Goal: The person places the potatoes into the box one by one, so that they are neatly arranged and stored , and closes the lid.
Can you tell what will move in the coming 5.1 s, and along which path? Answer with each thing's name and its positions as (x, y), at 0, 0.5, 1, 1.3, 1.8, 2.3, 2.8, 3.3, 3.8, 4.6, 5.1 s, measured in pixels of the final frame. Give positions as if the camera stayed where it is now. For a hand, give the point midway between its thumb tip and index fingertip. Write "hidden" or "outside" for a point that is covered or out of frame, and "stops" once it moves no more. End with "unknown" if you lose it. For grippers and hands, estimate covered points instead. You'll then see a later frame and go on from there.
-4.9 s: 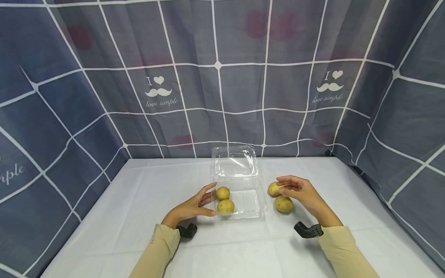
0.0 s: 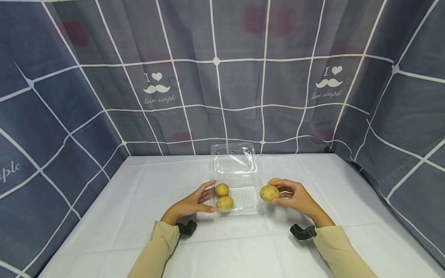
round yellow potato: (269, 193) (265, 192) (259, 192) (255, 191) (251, 192) (248, 192) (246, 194) (243, 197) (243, 199) stops
right hand: (272, 195) (267, 193) (260, 193) (256, 192) (252, 193) (248, 194) (246, 195) (243, 198) (243, 200) stops

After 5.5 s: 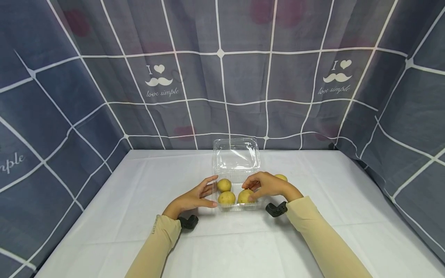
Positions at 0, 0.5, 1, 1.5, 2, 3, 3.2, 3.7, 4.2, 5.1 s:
right hand: (246, 197) (245, 192) (249, 186) (256, 181) (269, 176) (280, 174) (281, 175) (280, 179) stops

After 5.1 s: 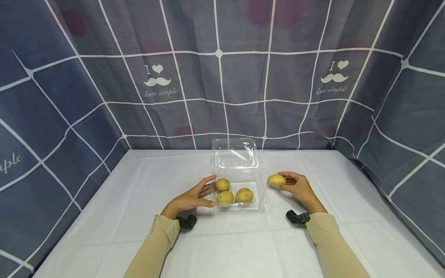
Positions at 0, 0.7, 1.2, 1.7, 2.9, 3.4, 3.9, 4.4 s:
oval yellow potato: (277, 181) (275, 177) (271, 175) (267, 176) (255, 179) (250, 178) (247, 179) (245, 179)
right hand: (278, 181) (276, 177) (273, 175) (268, 177) (256, 179) (251, 178) (248, 178) (245, 180)

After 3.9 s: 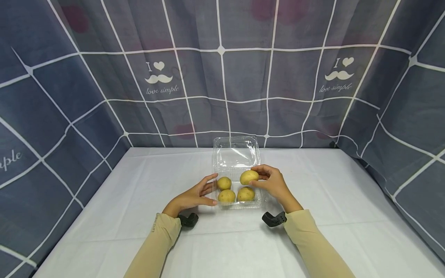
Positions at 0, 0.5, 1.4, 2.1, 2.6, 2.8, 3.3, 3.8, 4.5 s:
oval yellow potato: (249, 178) (247, 178) (242, 180) stops
right hand: (250, 177) (247, 179) (241, 180) (240, 180) (241, 181) (242, 181) (247, 178) (254, 173) (260, 167)

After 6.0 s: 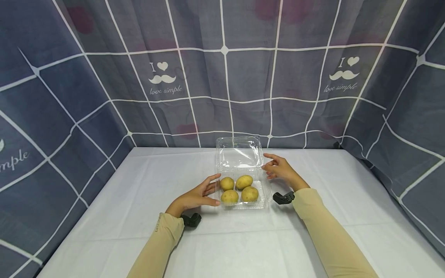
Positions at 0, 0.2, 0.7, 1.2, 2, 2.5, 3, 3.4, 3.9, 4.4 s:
clear plastic box's hinged lid: (239, 153) (239, 153) (239, 151) (240, 150) (241, 155) (242, 159) (243, 165) (243, 171) (242, 178) (242, 184)
right hand: (262, 162) (261, 163) (261, 163) (262, 165) (264, 171) (265, 175) (268, 179) (269, 182) (268, 180) (269, 177)

